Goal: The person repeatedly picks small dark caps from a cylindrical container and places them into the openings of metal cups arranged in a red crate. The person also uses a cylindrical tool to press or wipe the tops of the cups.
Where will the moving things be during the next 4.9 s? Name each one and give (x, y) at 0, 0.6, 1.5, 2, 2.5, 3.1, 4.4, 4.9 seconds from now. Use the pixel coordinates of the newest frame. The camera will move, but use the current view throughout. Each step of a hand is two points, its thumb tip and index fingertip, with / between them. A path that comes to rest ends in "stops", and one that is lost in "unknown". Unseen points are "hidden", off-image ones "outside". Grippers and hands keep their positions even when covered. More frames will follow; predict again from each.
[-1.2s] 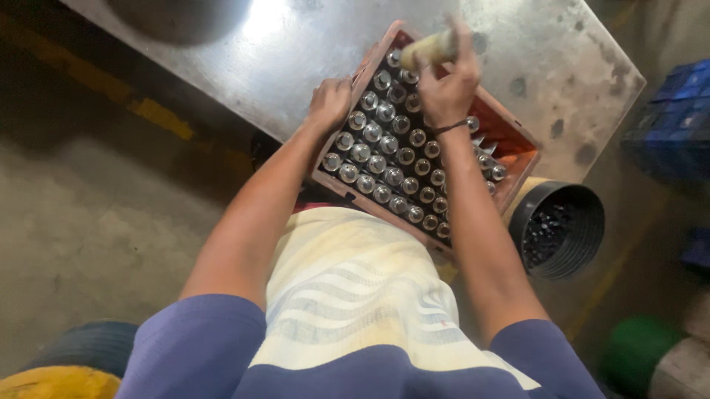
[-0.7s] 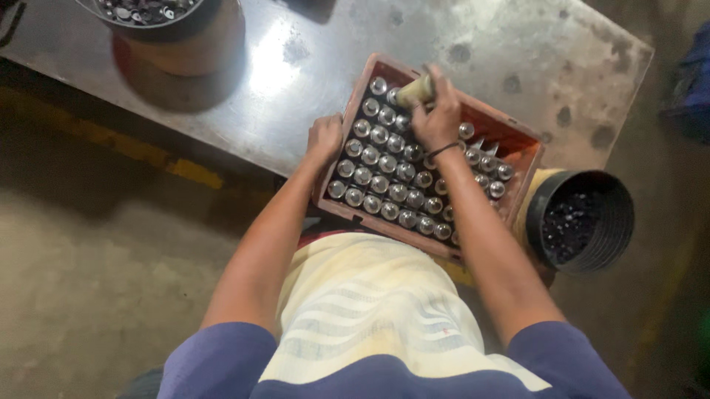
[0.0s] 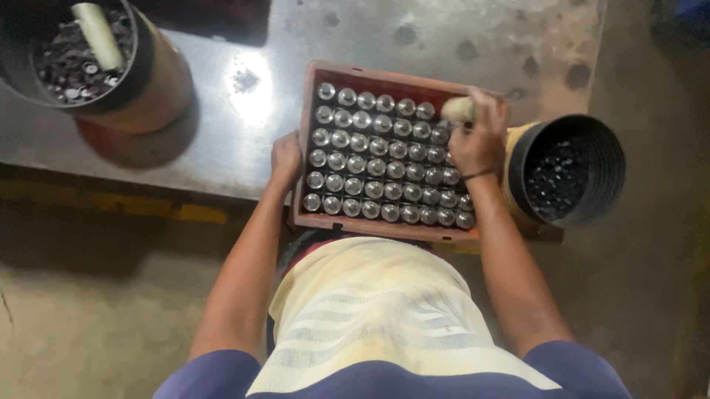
cream cylindrical tool: (461, 110) (562, 195) (529, 182) (532, 184) (540, 182) stops
shiny metal cup: (425, 111) (425, 111) (425, 111) (425, 111) (425, 111) (442, 111) (424, 110) (424, 110)
left hand: (293, 130)/(300, 137) (286, 136)/(292, 145) (278, 134)/(281, 145) (298, 138)/(290, 134) (407, 115)/(394, 109) (401, 101)/(389, 97) (406, 126)/(391, 117) (395, 115)/(385, 116)
right hand: (455, 117)/(472, 86) (558, 184)/(601, 174) (516, 196)/(553, 158) (527, 180)/(551, 146) (414, 121)/(424, 109) (451, 101)/(448, 97) (412, 127)/(434, 113) (459, 113)/(446, 112)

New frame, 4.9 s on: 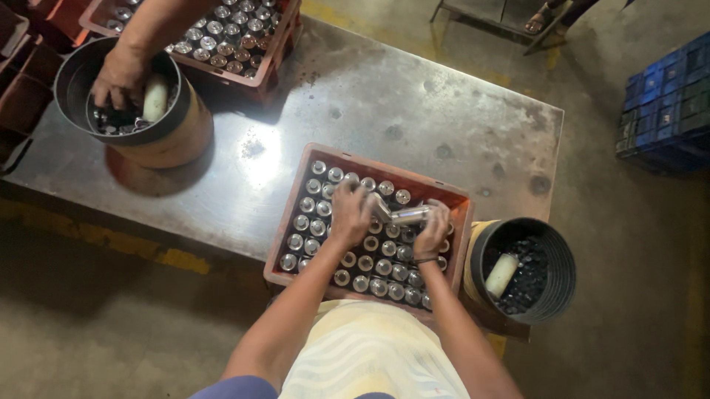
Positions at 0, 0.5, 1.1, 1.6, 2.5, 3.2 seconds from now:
shiny metal cup: (410, 215) (394, 213) stops
left hand: (376, 199)/(368, 198) (383, 220)/(381, 206) (381, 232)/(369, 225) (375, 232)/(363, 221) (362, 244)/(356, 238) (366, 268)/(358, 258)
right hand: (433, 205)/(423, 202) (397, 221)/(403, 209) (386, 235)/(397, 231) (403, 232)/(399, 230) (399, 248)/(402, 250) (384, 274)/(394, 264)

